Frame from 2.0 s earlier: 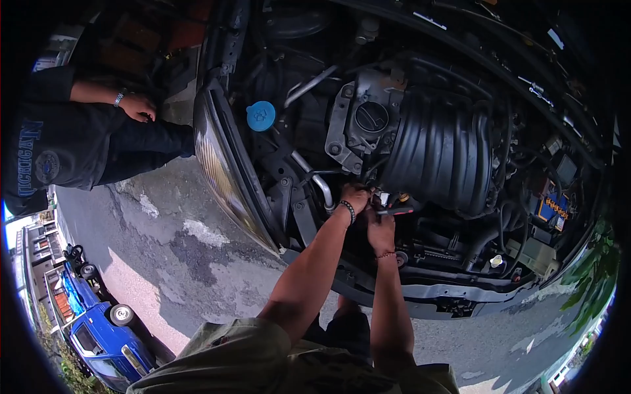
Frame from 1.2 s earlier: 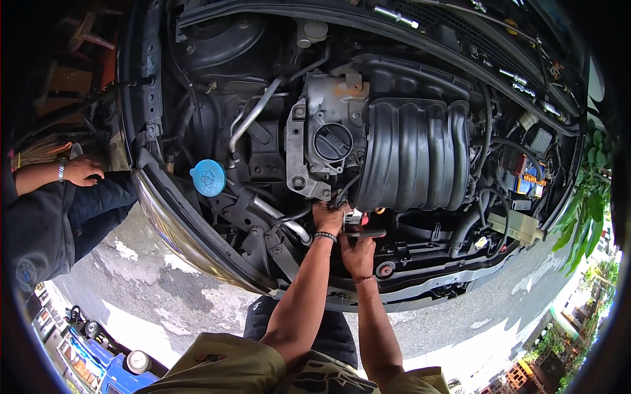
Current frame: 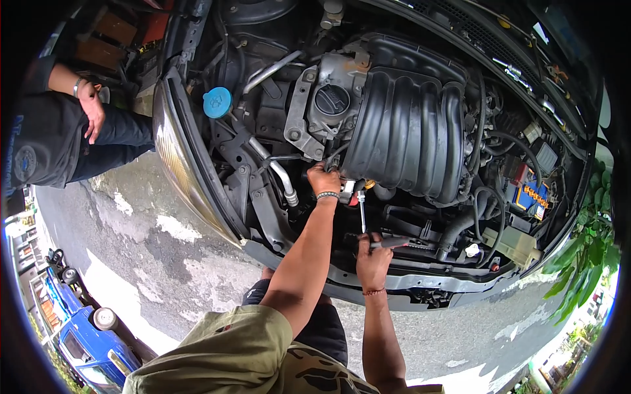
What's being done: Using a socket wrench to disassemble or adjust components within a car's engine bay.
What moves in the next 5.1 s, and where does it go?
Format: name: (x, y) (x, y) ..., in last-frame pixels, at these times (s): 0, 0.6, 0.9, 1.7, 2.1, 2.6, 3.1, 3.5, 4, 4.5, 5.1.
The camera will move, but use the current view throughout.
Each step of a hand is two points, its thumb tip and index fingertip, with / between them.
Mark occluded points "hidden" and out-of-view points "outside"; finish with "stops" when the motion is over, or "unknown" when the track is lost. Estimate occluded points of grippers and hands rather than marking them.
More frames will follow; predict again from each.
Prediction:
ratchet socket wrench with black and red handle: (379, 244) (357, 206) (343, 199) (359, 208) (360, 210) (357, 206) (359, 204) (359, 204) (360, 204) (359, 205) (346, 219)
left hand: (333, 171)/(335, 161) (338, 170)/(336, 173) (338, 176)/(336, 172) (339, 177)/(339, 177) (341, 189)/(340, 194) (340, 189)/(332, 194) (341, 184)/(342, 195) (340, 184)/(340, 191) (337, 181)/(342, 187) (339, 178)/(334, 167) (337, 179)/(335, 178)
right hand: (364, 237)/(364, 240) (342, 192)/(337, 194) (334, 204)/(343, 199) (347, 193)/(333, 201) (337, 201)/(338, 206) (338, 198)/(339, 206) (339, 196)/(341, 206) (340, 197)/(343, 207) (340, 195)/(340, 206) (340, 199)/(343, 212) (335, 216)/(342, 216)

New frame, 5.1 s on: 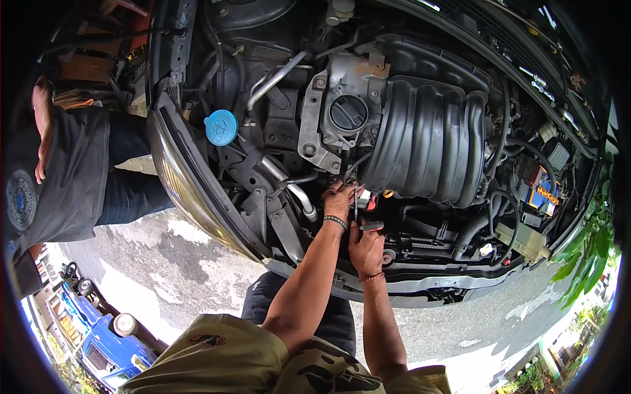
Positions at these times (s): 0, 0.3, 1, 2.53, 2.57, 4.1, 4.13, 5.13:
ratchet socket wrench with black and red handle: (365, 227) (370, 255) (399, 308) (413, 301) (413, 301) (468, 243) (469, 238) (478, 218)
small metal bolt: hidden hidden (363, 256) outside outside hidden hidden hidden
left hand: (352, 183)/(351, 181) (348, 196)/(353, 197) (376, 257)/(382, 251) outside outside (443, 217)/(438, 216) (443, 214)/(438, 213) (455, 202)/(451, 200)
right hand: (354, 225)/(360, 223) (358, 254)/(365, 253) (387, 299)/(392, 292) (410, 289)/(406, 290) (410, 289)/(406, 290) (475, 242)/(475, 244) (475, 238)/(475, 238) (491, 208)/(490, 210)

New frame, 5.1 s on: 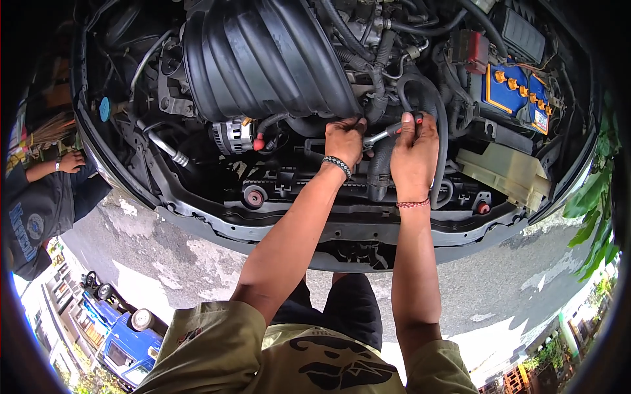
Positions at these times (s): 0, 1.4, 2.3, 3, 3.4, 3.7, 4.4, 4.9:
ratchet socket wrench with black and red handle: (390, 131) (366, 123) (375, 139) (377, 140) (373, 139) (366, 139) (372, 140) (371, 140)
left hand: (366, 121)/(366, 122) (361, 123)/(359, 125) (362, 132)/(355, 132) (362, 126)/(364, 130) (364, 127)/(365, 133) (362, 132)/(356, 139) (363, 132)/(357, 137) (363, 127)/(359, 134)
right hand: (407, 112)/(412, 119) (363, 125)/(382, 130) (371, 136)/(385, 141) (381, 135)/(393, 140) (373, 135)/(386, 135) (367, 137)/(380, 136) (373, 138)/(387, 146) (372, 137)/(386, 143)

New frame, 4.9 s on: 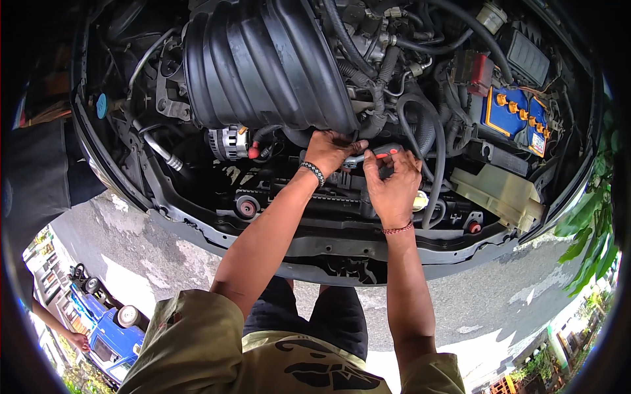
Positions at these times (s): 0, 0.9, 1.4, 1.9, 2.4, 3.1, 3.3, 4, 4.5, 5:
ratchet socket wrench with black and red handle: (368, 157) (375, 156) (375, 155) (373, 157) (372, 151) (370, 150) (373, 151) (363, 157) (327, 136) (338, 140)
left hand: (360, 142)/(356, 148) (357, 142)/(347, 131) (354, 142)/(353, 133) (355, 143)/(352, 132) (356, 166)/(349, 145) (345, 173)/(346, 148) (352, 166)/(347, 152) (350, 132)/(346, 130) (339, 127)/(341, 126) (340, 127)/(347, 121)
right hand: (369, 155)/(383, 161) (376, 150)/(390, 156) (376, 150)/(389, 156) (373, 153)/(387, 158) (378, 148)/(389, 146) (375, 148)/(390, 143) (379, 148)/(391, 146) (353, 154)/(362, 165) (332, 148)/(340, 146) (338, 152)/(354, 142)

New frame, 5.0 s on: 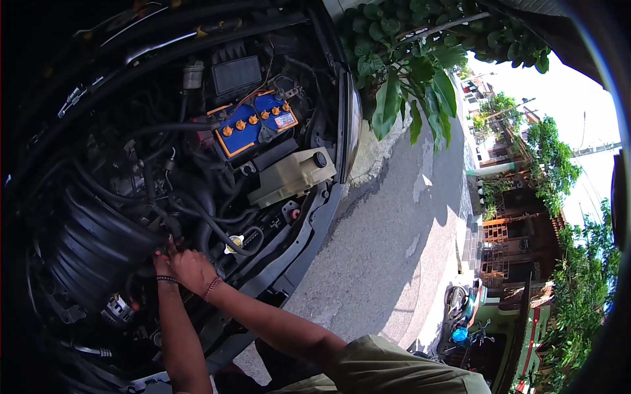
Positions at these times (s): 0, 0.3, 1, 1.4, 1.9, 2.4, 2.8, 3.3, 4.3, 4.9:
ratchet socket wrench with black and red handle: (166, 253) (186, 248) (160, 257) (168, 253) (179, 248) (188, 252) stops
left hand: (164, 241)/(165, 232) (171, 241)/(170, 234) (176, 231)/(174, 228) (174, 233)/(169, 229) (174, 239)/(173, 240) (180, 246)/(181, 248) (182, 243)/(184, 249) (182, 244)/(180, 249) (182, 244)/(182, 249) (175, 241)/(183, 244)
right hand: (172, 261)/(176, 245) (182, 248)/(193, 234) (165, 263)/(162, 250) (163, 263)/(162, 251) (177, 245)/(182, 233) (190, 244)/(197, 237) (183, 243)/(191, 237) stops

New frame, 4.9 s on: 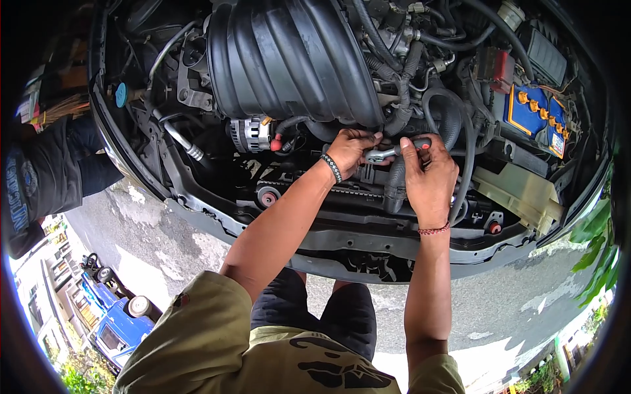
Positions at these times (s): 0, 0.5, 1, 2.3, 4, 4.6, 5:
left hand: (381, 133)/(386, 142) (385, 140)/(385, 146) (382, 141)/(384, 146) (392, 131)/(377, 140) (389, 124)/(388, 133) (382, 119)/(383, 121) (381, 118)/(382, 123)
right hand: (403, 142)/(414, 148) (403, 148)/(413, 153) (409, 150)/(420, 146) (403, 142)/(423, 141) (409, 135)/(428, 140) (404, 138)/(425, 141) (397, 145)/(418, 145)

